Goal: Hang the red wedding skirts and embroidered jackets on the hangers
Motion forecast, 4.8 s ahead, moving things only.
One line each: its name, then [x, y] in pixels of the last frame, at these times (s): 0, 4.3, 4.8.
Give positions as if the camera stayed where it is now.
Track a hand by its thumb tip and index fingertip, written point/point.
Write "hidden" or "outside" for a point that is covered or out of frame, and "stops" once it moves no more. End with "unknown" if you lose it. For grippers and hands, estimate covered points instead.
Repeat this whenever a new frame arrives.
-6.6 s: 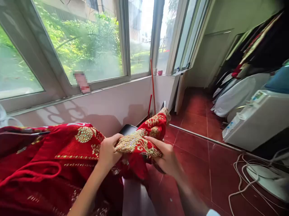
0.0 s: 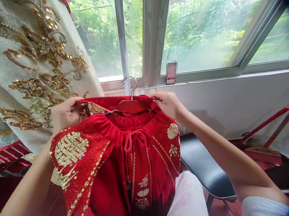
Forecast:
red jacket with gold embroidery: [102, 107] [86, 147] [81, 166]
left hand: [85, 102]/[87, 99] [73, 160]/[68, 146] [97, 141]/[89, 150]
right hand: [156, 100]/[151, 101] [172, 120]/[174, 120] unknown

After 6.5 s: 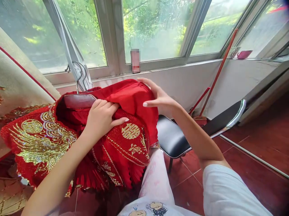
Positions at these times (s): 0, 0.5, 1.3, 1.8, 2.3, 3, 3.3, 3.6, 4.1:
red jacket with gold embroidery: [68, 135] [76, 138] [83, 142] [91, 130] [104, 139] [99, 138] [92, 145] [98, 146] [109, 147]
left hand: [128, 119]/[118, 110] [133, 102]/[125, 101] [119, 126]/[116, 119] [114, 119]/[114, 116] [92, 146]/[84, 140] [83, 143]/[77, 146] [79, 153]/[78, 162] [29, 129]/[38, 120] [55, 140]/[42, 129]
right hand: [139, 107]/[135, 93] [182, 107]/[170, 108] [141, 119]/[140, 118] [150, 135]/[152, 132] [130, 169]/[131, 168] [102, 139]/[109, 134] [117, 121]/[119, 121] [124, 109]/[125, 103] [132, 102]/[131, 105]

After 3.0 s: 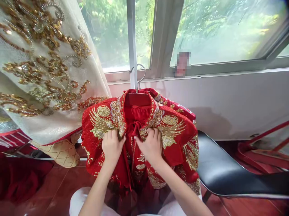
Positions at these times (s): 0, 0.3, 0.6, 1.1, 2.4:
red jacket with gold embroidery: [135, 135] [135, 140] [138, 143] [148, 148] [140, 139]
left hand: [122, 135]/[116, 136] [124, 143]/[120, 151] [97, 113]/[99, 107] [106, 126]/[99, 115] [142, 156]/[144, 158]
right hand: [139, 137]/[146, 135] [163, 125]/[163, 125] [168, 113]/[169, 107] [185, 108]/[178, 110] [140, 153]/[141, 159]

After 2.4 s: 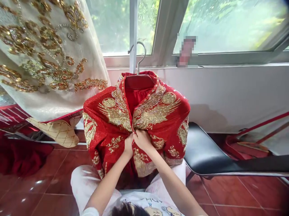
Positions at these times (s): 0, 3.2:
right hand: [135, 134]/[136, 140] [144, 147]/[152, 141]

